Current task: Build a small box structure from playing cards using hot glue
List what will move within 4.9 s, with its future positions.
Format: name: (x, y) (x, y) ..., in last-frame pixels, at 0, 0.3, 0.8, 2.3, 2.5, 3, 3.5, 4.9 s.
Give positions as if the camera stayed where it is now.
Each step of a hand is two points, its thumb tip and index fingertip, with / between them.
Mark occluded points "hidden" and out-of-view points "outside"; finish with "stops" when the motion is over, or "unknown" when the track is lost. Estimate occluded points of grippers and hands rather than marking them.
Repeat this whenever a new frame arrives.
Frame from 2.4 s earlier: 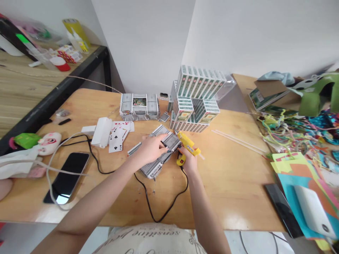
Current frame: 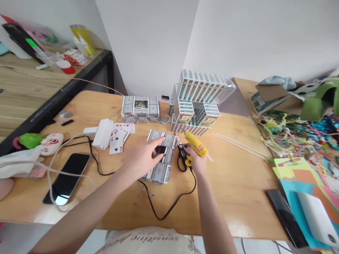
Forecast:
yellow hot glue gun: (195, 145) (190, 160) (187, 151) (182, 162) (182, 162) (179, 159) (180, 158) (185, 156)
left hand: (162, 154)/(165, 138) (164, 148)/(175, 135) (160, 144)/(165, 136) stops
right hand: (186, 148)/(187, 146) (183, 165)/(184, 162) (180, 156)/(180, 154) (179, 164)/(182, 167) (179, 163)/(181, 167) (178, 160)/(181, 162) (179, 159)/(183, 161) (186, 159)/(190, 161)

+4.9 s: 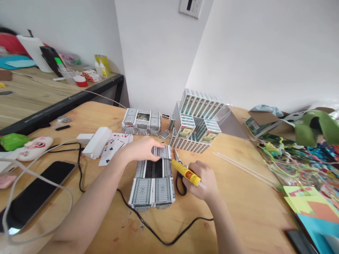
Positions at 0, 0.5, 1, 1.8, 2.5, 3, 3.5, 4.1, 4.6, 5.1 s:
yellow hot glue gun: (186, 173) (195, 171) (217, 163) (217, 162) (215, 162) (215, 162) (217, 162) (216, 163) (202, 169) (202, 163)
left hand: (158, 158)/(166, 148) (157, 163)/(175, 150) (162, 155)/(170, 150) (165, 157)/(167, 153) (167, 159)/(168, 160) stops
right hand: (188, 177)/(192, 178) (195, 176)/(202, 179) (213, 167)/(218, 172) (211, 167)/(217, 171) (209, 167)/(216, 172) (210, 166)/(218, 172) (211, 166)/(218, 172) (210, 166)/(217, 172) (199, 176)/(201, 178) (196, 171)/(192, 165)

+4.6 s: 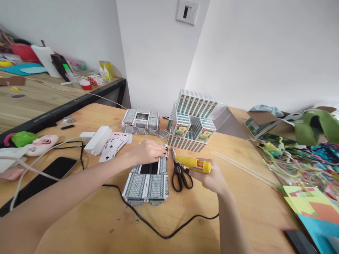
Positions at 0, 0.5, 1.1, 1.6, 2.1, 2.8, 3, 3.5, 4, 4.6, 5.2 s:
yellow hot glue gun: (195, 164) (196, 159) (183, 159) (184, 158) (189, 157) (199, 153) (200, 153) (198, 153) (196, 154) (183, 158) (179, 161)
left hand: (162, 155)/(164, 158) (160, 156)/(165, 156) (146, 160)/(160, 157) (145, 161)/(162, 156) (149, 160)/(165, 157) (141, 152)/(165, 154) (150, 145)/(158, 145) (160, 157)/(163, 159) (161, 157)/(157, 162) (156, 157)/(152, 165) (161, 156)/(160, 163)
right hand: (192, 172)/(194, 173) (189, 166)/(186, 161) (175, 163)/(175, 160) (176, 163)/(176, 159) (180, 160)/(180, 157) (190, 156)/(191, 152) (191, 156)/(191, 152) (189, 156)/(190, 153) (188, 157)/(188, 155) (175, 162)/(172, 155) (171, 165)/(170, 158)

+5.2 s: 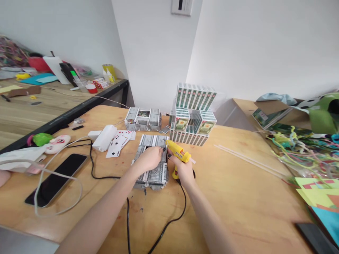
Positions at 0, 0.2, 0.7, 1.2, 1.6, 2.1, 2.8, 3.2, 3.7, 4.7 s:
yellow hot glue gun: (179, 153) (180, 152) (192, 150) (189, 152) (188, 152) (188, 153) (189, 154) (190, 156) (190, 157) (191, 160)
right hand: (171, 157)/(170, 150) (173, 157)/(171, 150) (186, 158)/(184, 157) (185, 161)/(185, 164) (186, 162)/(187, 164) (186, 163)/(187, 166) (188, 165)/(190, 168) (188, 167)/(191, 169) (190, 169)/(193, 171) (192, 171)/(195, 172)

